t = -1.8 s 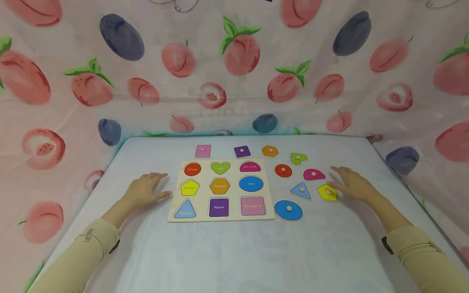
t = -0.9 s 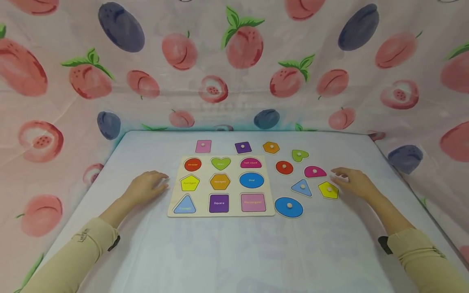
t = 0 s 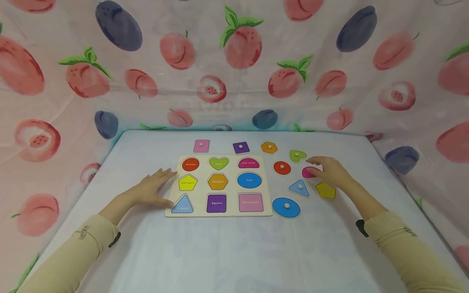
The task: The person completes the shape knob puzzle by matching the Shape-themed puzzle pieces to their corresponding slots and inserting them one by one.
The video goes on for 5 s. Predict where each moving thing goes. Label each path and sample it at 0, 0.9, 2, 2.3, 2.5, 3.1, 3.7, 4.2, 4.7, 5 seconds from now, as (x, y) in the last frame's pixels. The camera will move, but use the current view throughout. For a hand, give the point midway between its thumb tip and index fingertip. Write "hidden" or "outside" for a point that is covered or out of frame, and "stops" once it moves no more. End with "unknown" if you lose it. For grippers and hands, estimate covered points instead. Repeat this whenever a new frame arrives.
red circle puzzle piece: (282, 168) (282, 168) (282, 168) (282, 167) (282, 168) (282, 166) (273, 162) (258, 160) (241, 159) (232, 157)
right hand: (308, 166) (288, 164) (283, 167) (282, 167) (282, 166) (282, 165) (273, 161) (259, 159) (242, 157) (233, 156)

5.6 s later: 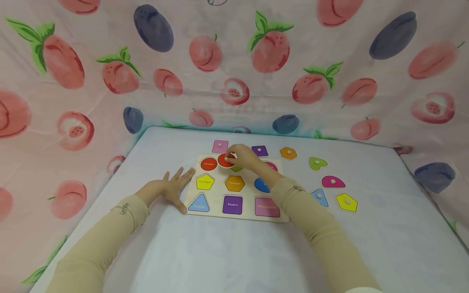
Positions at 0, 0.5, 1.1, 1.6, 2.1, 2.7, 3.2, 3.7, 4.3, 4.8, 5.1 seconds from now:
red circle puzzle piece: (226, 160) (211, 161) stops
right hand: (227, 159) (213, 159) (208, 163) (209, 163) (209, 163) (210, 164) (216, 162) (222, 161) (225, 164) (247, 159) (261, 157)

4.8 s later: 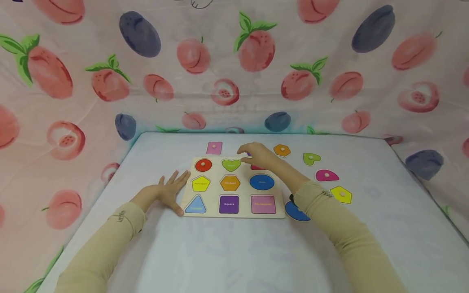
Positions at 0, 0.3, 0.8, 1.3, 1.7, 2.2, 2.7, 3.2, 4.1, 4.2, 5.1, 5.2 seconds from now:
right hand: (241, 158) (254, 155) (274, 151) (291, 151) (303, 151) (310, 155) (310, 156) (312, 157) (310, 158) (310, 159) (304, 160) (305, 160)

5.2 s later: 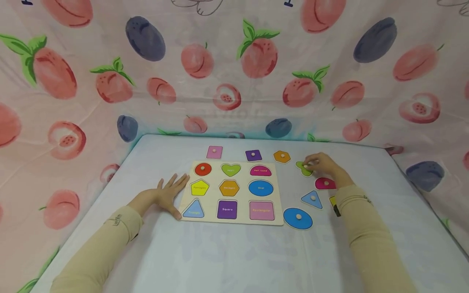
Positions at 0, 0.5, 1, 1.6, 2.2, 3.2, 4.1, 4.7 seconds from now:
green heart puzzle piece: (305, 168) (303, 167) (299, 167) (297, 165) (287, 161) (263, 163) (239, 166) (230, 168)
right hand: (305, 166) (304, 165) (301, 165) (298, 163) (287, 160) (264, 162) (240, 164) (230, 166)

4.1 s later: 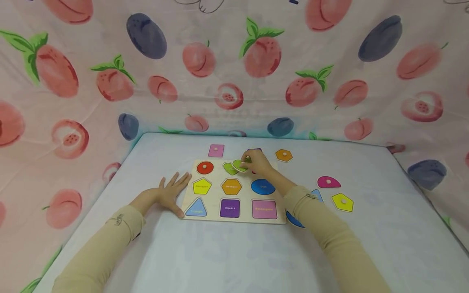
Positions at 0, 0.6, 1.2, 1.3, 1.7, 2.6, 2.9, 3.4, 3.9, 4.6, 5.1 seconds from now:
green heart puzzle piece: (241, 165) (232, 167) stops
right hand: (242, 164) (232, 166) (232, 167) (232, 167) (232, 167) (233, 168) (234, 167) (238, 164) (251, 169) (268, 177) (286, 182)

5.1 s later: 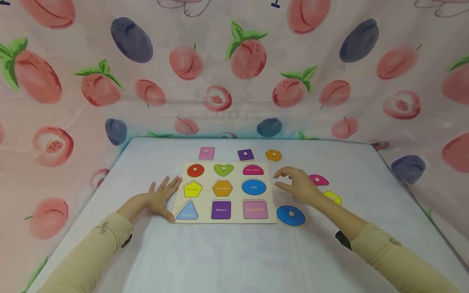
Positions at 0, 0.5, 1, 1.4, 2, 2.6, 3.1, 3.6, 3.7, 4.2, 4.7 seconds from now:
magenta semicircle puzzle piece: (318, 180) (318, 180) (318, 180) (318, 180) (316, 180) (317, 180) (313, 178) (304, 176) (302, 175) (286, 173) (274, 170)
right hand: (276, 181) (289, 188) (306, 187) (314, 178) (315, 178) (316, 180) (312, 178) (304, 175) (301, 175) (287, 172) (276, 170)

